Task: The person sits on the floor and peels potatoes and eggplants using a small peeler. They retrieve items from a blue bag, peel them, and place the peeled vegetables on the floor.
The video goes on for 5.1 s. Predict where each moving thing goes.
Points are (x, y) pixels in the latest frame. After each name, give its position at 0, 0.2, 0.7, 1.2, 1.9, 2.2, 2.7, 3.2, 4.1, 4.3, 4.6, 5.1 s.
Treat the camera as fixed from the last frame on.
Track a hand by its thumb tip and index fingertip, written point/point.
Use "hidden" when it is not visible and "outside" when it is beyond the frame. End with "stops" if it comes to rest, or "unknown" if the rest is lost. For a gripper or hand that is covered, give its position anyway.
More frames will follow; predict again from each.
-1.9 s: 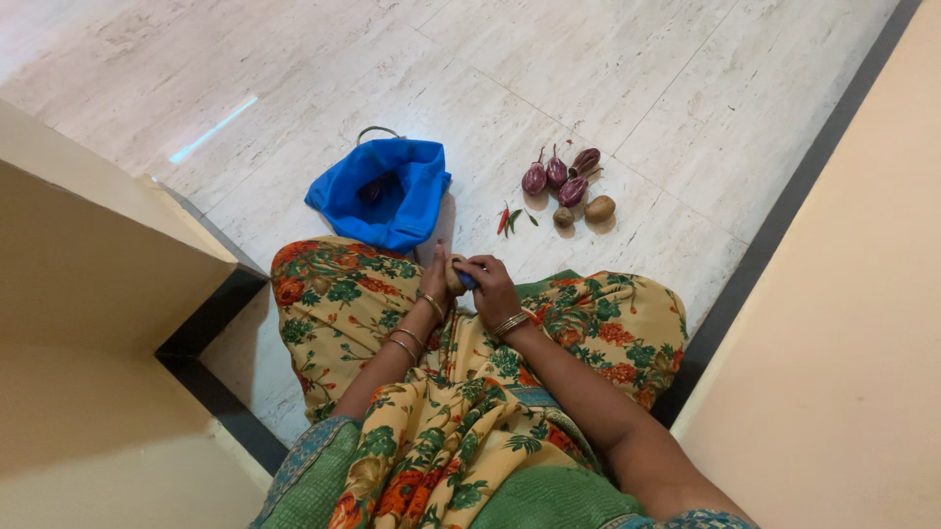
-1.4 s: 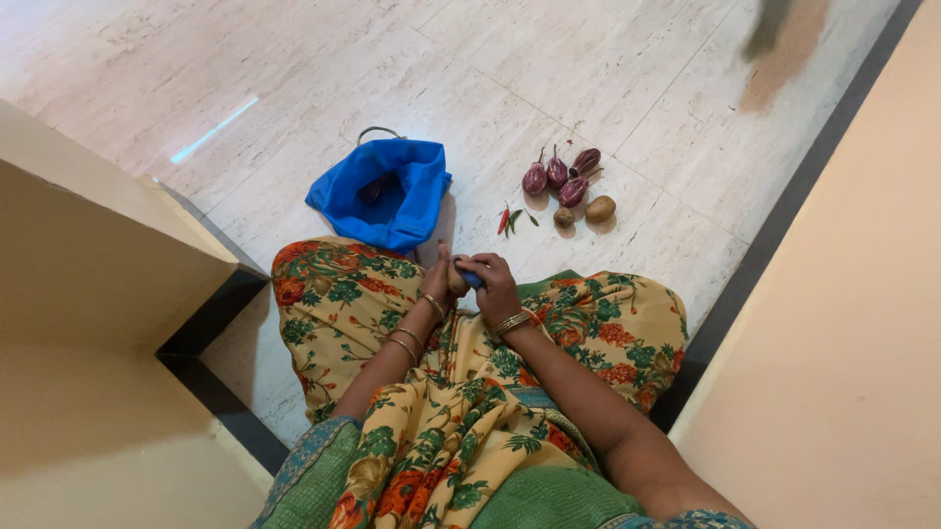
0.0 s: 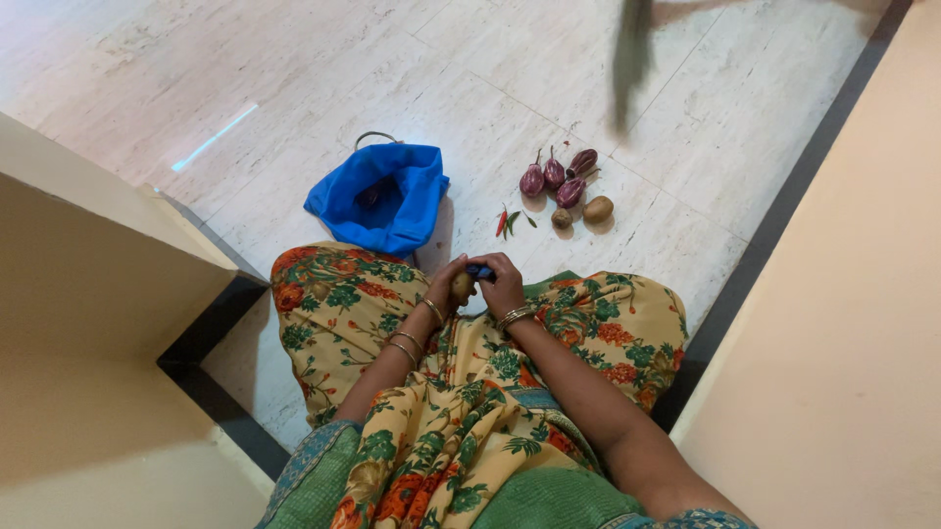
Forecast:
small blue peeler: (479, 272) (484, 260) (471, 274) (456, 289) (468, 281) (455, 290) (462, 288) (487, 266) (462, 288) (478, 276) (482, 264) (467, 276)
brown potato: (462, 285) (466, 288) (456, 278) (451, 269) (456, 272) (454, 265) (452, 265) (471, 285) (452, 270) (459, 280) (466, 285) (454, 279)
left hand: (461, 256)/(473, 270) (472, 266)/(477, 269) (447, 250)/(465, 264) (443, 251)/(458, 257) (448, 254)/(466, 259) (436, 247)/(453, 250) (435, 244)/(447, 253) (465, 257)/(477, 270) (442, 251)/(456, 263) (455, 254)/(464, 271) (462, 259)/(468, 279) (445, 254)/(464, 265)
right hand: (483, 276)/(473, 260) (486, 267)/(480, 250) (478, 278)/(465, 260) (471, 295)/(454, 278) (476, 284)/(465, 269) (467, 296)/(453, 283) (472, 293)/(459, 279) (489, 269)/(484, 258) (462, 287)/(455, 274) (475, 276)/(471, 264) (485, 269)/(477, 255) (476, 281)/(463, 263)

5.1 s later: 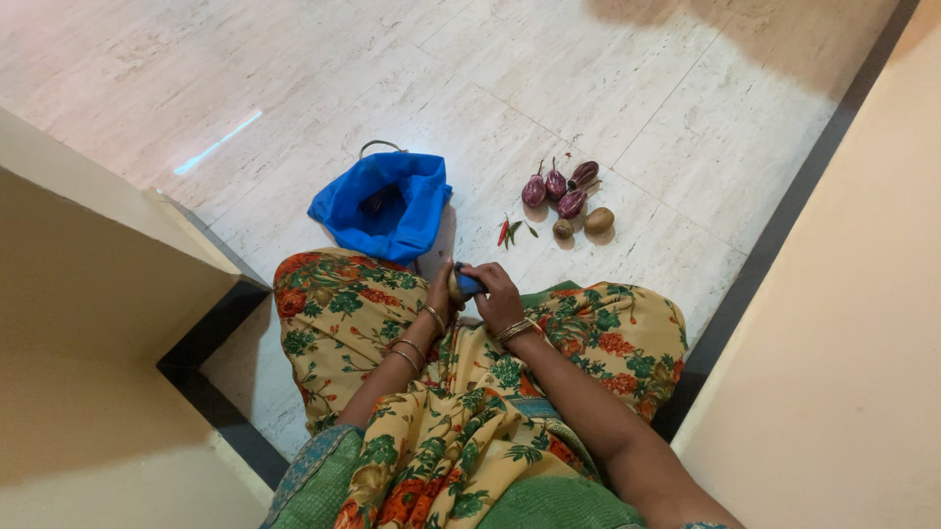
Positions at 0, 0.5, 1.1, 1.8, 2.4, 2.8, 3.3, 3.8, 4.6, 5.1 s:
small blue peeler: (469, 282) (467, 289) (492, 269) (471, 287) (493, 269) (479, 281) (495, 274) (487, 278) hidden hidden
brown potato: (456, 285) (458, 271) (473, 288) (458, 269) (471, 281) (462, 272) (471, 282) (468, 274) (629, 227) (621, 230)
left hand: (448, 260)/(466, 271) (444, 258)/(463, 272) (467, 266)/(476, 279) (440, 254)/(470, 272) (463, 257)/(478, 285) (455, 256)/(465, 277) (467, 263)/(479, 284) (463, 257)/(474, 277) (473, 265)/(494, 275) (477, 264)/(494, 275)
right hand: (478, 288)/(465, 269) (475, 292)/(463, 276) (496, 275)/(487, 259) (475, 288)/(469, 276) (492, 274)/(489, 259) (479, 284)/(476, 269) (491, 276)/(491, 268) (486, 279)/(486, 267) (605, 232)/(645, 216) (603, 233)/(637, 220)

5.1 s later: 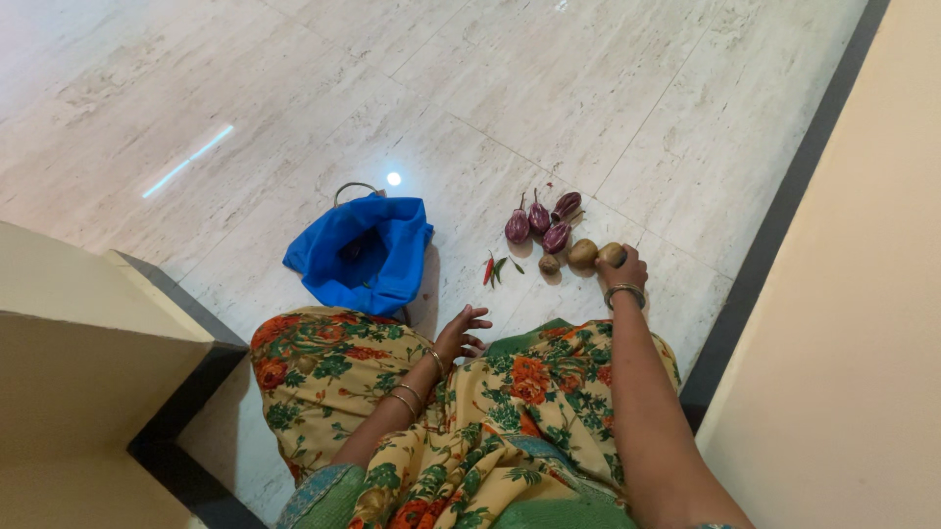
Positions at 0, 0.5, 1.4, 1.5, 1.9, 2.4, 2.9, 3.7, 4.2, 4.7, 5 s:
small blue peeler: hidden (644, 263) (482, 336) (484, 333) (491, 332) (490, 328) (491, 325) (466, 340) (472, 336) (477, 332) (461, 349)
small purple striped eggplant: hidden hidden hidden hidden hidden hidden (443, 327) (456, 334) (460, 338) (465, 338) (456, 321)
left hand: (469, 306)/(487, 312) (423, 276)/(426, 266) (373, 283)/(375, 257) (377, 285)/(380, 266) (355, 255)/(347, 235) (375, 269)/(360, 256) (440, 305)/(458, 307) (446, 303)/(466, 317) (462, 301)/(458, 337) (458, 305)/(468, 328) (445, 297)/(456, 307)
right hand: (593, 258)/(627, 243) (635, 257)/(652, 248) (473, 339)/(483, 337) (474, 337)/(484, 334) (480, 336)/(490, 332) (487, 334)/(487, 313) (486, 329)/(485, 313) (474, 345)/(461, 326) (475, 337)/(467, 324) (485, 336)/(472, 321) (473, 355)/(459, 339)

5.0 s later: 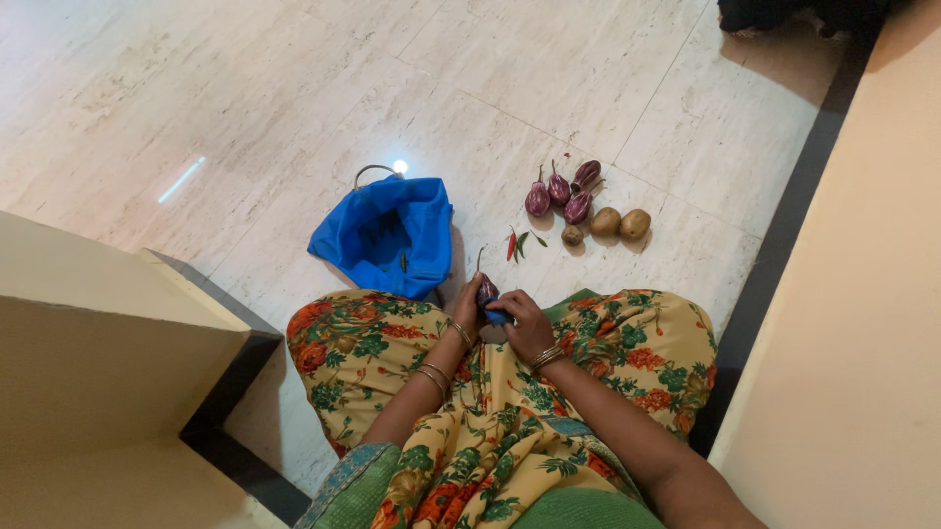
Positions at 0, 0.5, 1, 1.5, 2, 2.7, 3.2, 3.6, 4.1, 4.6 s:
small blue peeler: (496, 316) (523, 293) (504, 311) (525, 291) (500, 312) (514, 300) (514, 303) (532, 286) (502, 313) (532, 289)
small purple striped eggplant: (485, 292) (506, 311) (490, 291) (505, 305) (489, 288) (497, 301) (493, 289) (513, 304) (485, 286) (507, 300)
left hand: (474, 270)/(484, 280) (502, 287)/(508, 300) (482, 274)/(491, 289) (500, 284)/(502, 309) (479, 272)/(488, 285) (489, 275)/(499, 294) (486, 275)/(494, 290) (503, 289)/(516, 294) (477, 275)/(483, 285) (499, 286)/(512, 294)
right hand: (507, 321)/(493, 306) (522, 294)/(519, 284) (511, 314)/(502, 301) (522, 294)/(519, 283) (509, 315)/(501, 301) (515, 301)/(505, 285) (514, 303)/(509, 294) (527, 291)/(525, 280) (503, 312)/(498, 302) (525, 292)/(525, 282)

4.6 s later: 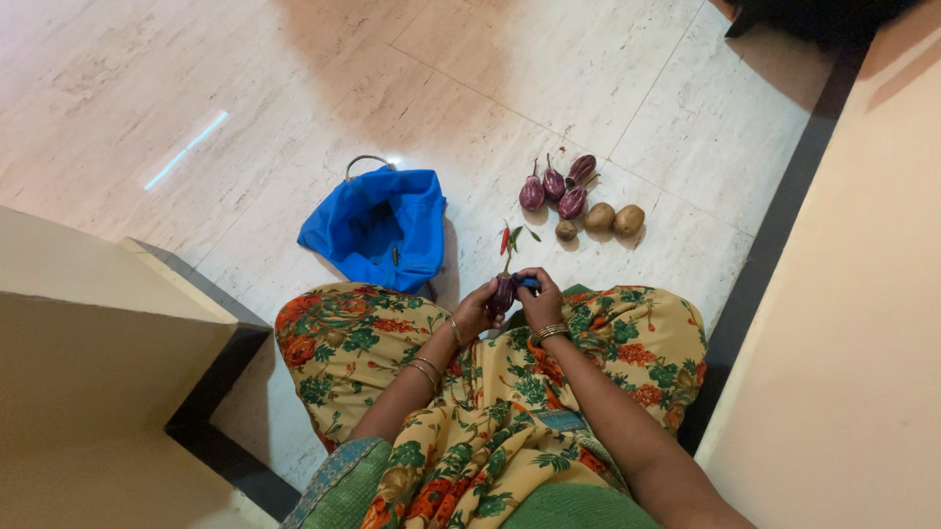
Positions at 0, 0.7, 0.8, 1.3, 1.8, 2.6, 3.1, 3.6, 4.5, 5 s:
small blue peeler: (526, 284) (506, 300) (512, 296) (519, 288) (507, 297) hidden hidden hidden (565, 253) (510, 316)
small purple striped eggplant: (501, 294) (484, 281) (489, 282) (496, 291) (485, 281) (503, 276) (588, 209) (590, 191) stops
left hand: (493, 280)/(506, 288) (472, 269)/(491, 288) (476, 269)/(492, 288) (481, 275)/(498, 288) (475, 269)/(487, 282) (483, 270)/(505, 280) (496, 324)/(472, 294) (497, 334)/(474, 297) (480, 289)/(469, 277) (387, 265)/(375, 249)
right hand: (519, 286)/(519, 277) (503, 301)/(500, 291) (506, 297)/(505, 289) (515, 291)/(511, 278) (507, 299)/(501, 288) (496, 290)/(509, 265) (574, 216)/(590, 192) (592, 198)/(598, 174) (554, 249)/(556, 237) (501, 311)/(506, 305)

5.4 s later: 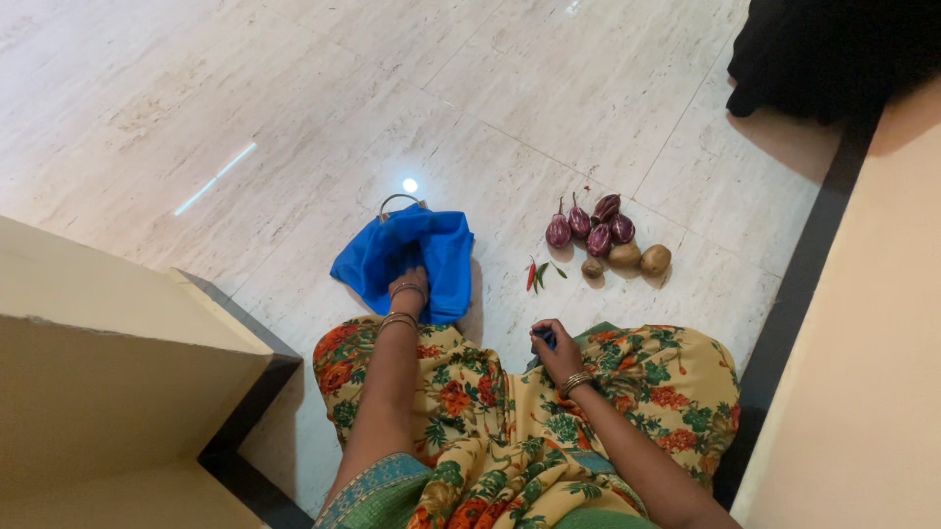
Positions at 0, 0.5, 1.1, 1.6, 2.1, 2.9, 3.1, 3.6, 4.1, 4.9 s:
green chili: (451, 296) (483, 305) (521, 317) (517, 321) (522, 321) (523, 319) (521, 319) (519, 322) (514, 313) (518, 277)
left hand: (421, 284)/(420, 276) (405, 268)/(400, 260) (525, 330)/(525, 319) (522, 327)/(521, 317) (525, 334)/(525, 320) (526, 336)/(524, 321) (521, 329)/(522, 313) (521, 330)/(525, 317) (512, 312)/(516, 306) (484, 248)/(484, 237)

